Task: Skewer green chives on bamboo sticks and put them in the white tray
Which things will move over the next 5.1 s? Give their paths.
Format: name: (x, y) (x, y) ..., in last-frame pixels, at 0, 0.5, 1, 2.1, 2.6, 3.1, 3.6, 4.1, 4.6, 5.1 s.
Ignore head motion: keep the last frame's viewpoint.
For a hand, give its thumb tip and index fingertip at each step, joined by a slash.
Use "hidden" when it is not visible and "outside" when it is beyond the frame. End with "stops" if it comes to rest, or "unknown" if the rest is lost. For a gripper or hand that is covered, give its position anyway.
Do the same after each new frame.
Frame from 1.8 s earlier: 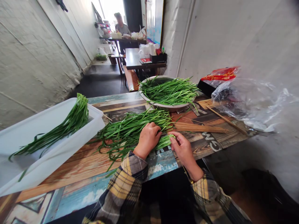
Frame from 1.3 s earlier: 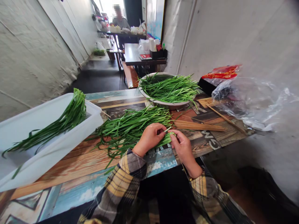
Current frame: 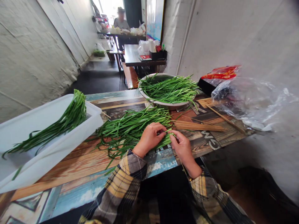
left hand: (165, 133)/(167, 134) (164, 134)/(165, 135) (165, 134)/(167, 136) (160, 131)/(162, 131) (163, 132)/(160, 135) (164, 134)/(163, 135) (165, 131)/(166, 131) (167, 132)/(169, 132) (166, 132)/(168, 134) (166, 133)/(167, 135)
right hand: (171, 136)/(168, 133) (171, 136)/(170, 127) (171, 136)/(171, 131) (171, 135)/(170, 134) stops

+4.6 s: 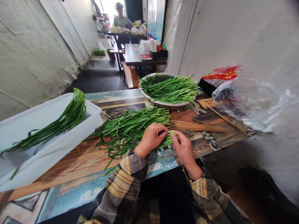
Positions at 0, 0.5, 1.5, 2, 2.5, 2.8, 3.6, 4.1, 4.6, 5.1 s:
bamboo skewer: (182, 165) (182, 165) (182, 167) (183, 168) (182, 172) (184, 176) (181, 173) (182, 172) (181, 171) (182, 169)
left hand: (166, 132)/(168, 134) (166, 133)/(168, 135) (168, 134)/(168, 136) (167, 134)/(170, 137) (160, 128)/(163, 128) (163, 132)/(163, 132) (161, 130)/(164, 129) (165, 131)/(168, 131) stops

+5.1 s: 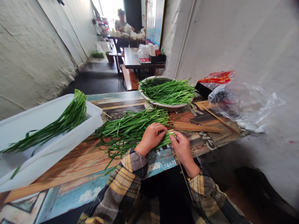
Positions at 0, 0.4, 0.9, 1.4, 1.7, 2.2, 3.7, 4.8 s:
bamboo skewer: (181, 168) (181, 167) (182, 167) (181, 167) (180, 161) (176, 158) (177, 165) (179, 169)
left hand: (165, 132)/(167, 133) (165, 133)/(167, 134) (166, 134)/(168, 135) (169, 134)/(170, 134) (167, 131)/(165, 137) (167, 130)/(161, 137) (167, 136)/(168, 137) (163, 131)/(163, 133)
right hand: (170, 136)/(169, 133) (170, 135)/(169, 133) (170, 136)/(171, 130) (171, 136)/(170, 132) (174, 136)/(171, 128) (171, 141)/(167, 144) (169, 133)/(168, 137) (171, 136)/(169, 139)

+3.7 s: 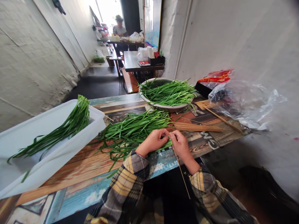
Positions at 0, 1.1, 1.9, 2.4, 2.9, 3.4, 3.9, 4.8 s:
bamboo skewer: (179, 166) (181, 170) (181, 168) (182, 169) (183, 169) stops
left hand: (168, 138)/(169, 138) (164, 132)/(164, 134) (167, 134)/(169, 135) (167, 134)/(169, 136) (167, 134)/(169, 137) (166, 135)/(169, 136) (167, 134)/(169, 137) (167, 136)/(169, 139)

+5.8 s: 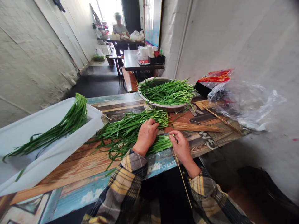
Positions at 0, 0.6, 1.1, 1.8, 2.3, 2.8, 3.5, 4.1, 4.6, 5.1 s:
left hand: (157, 128)/(159, 127) (156, 128)/(157, 130) (159, 127)/(158, 130) (165, 132)/(166, 134) (165, 133)/(166, 135) (165, 133)/(166, 135) (165, 133)/(167, 135) (161, 130)/(164, 130) (160, 130)/(160, 131) (162, 130)/(162, 132)

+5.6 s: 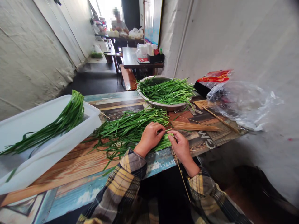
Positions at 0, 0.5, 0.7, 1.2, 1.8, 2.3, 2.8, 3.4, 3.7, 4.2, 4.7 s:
left hand: (164, 131)/(165, 132) (164, 132)/(166, 134) (164, 132)/(166, 134) (164, 132)/(167, 134) (164, 132)/(166, 134) (165, 134)/(167, 136) (164, 134)/(168, 135) (156, 126)/(159, 126) (156, 129)/(157, 131) (162, 131)/(163, 132) (163, 132)/(166, 133)

